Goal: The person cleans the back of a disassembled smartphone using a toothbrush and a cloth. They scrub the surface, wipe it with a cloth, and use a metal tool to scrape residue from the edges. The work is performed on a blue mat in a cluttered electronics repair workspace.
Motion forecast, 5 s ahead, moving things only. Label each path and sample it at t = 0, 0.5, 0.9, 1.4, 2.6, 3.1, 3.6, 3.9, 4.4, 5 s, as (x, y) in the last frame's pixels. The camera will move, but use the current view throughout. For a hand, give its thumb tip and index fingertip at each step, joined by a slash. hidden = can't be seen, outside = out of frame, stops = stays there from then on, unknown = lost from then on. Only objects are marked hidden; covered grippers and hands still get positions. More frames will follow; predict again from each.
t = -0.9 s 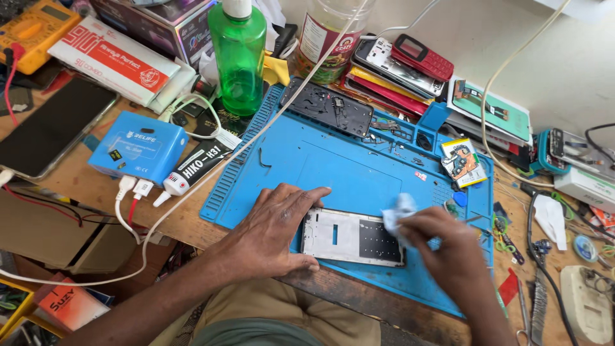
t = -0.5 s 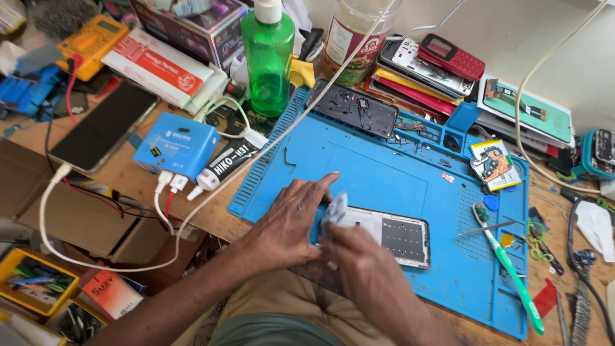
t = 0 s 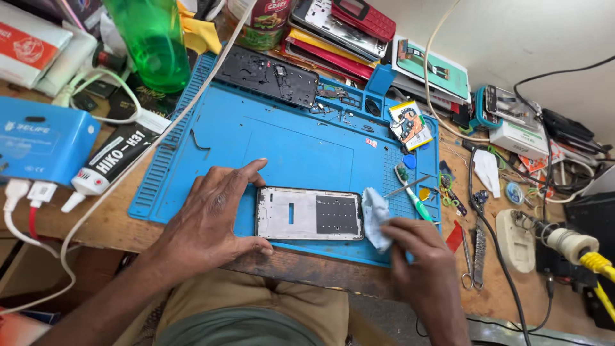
silver and black smartphone frame: (309, 214) (306, 220) (312, 209) (310, 211) (334, 194) (343, 194) (340, 201) (340, 198) stops
light blue cleaning cloth: (376, 218) (320, 239) (427, 274) stops
thin metal scraping tool: (406, 186) (406, 186) (408, 195) (308, 285) hidden hidden hidden hidden hidden hidden
left hand: (266, 256)/(259, 164) (270, 261)/(259, 165) (281, 254)/(268, 168) (316, 288)/(308, 268) (281, 238)/(330, 159) (296, 251)/(340, 163) (314, 201)/(329, 153) (292, 250)/(331, 167) (294, 248)/(330, 169) (296, 246)/(328, 168)
right hand: (395, 244)/(385, 227) (358, 267)/(347, 243) (430, 213)/(418, 197) (355, 277)/(345, 265) (325, 213)/(320, 201) (331, 215)/(330, 205) (392, 223)/(388, 202) (331, 229)/(326, 219) (326, 221)/(324, 208) (322, 221)/(318, 211)

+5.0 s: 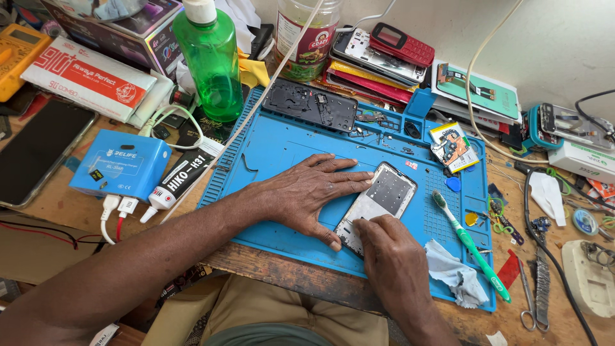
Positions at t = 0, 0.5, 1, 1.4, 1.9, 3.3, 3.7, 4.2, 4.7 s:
left hand: (334, 255)/(368, 183) (334, 255)/(368, 184) (334, 253)/(369, 184) (341, 251)/(366, 183) (355, 216)/(366, 196) (327, 236)/(334, 195) (355, 239)/(364, 203) stops
right hand: (361, 232)/(357, 223) (366, 232)/(365, 213) (382, 189)/(385, 190) (371, 230)/(369, 235) (362, 283)/(347, 277) (390, 198)/(385, 186) (382, 194)/(379, 185) (383, 192)/(377, 182) (377, 188)/(381, 173)

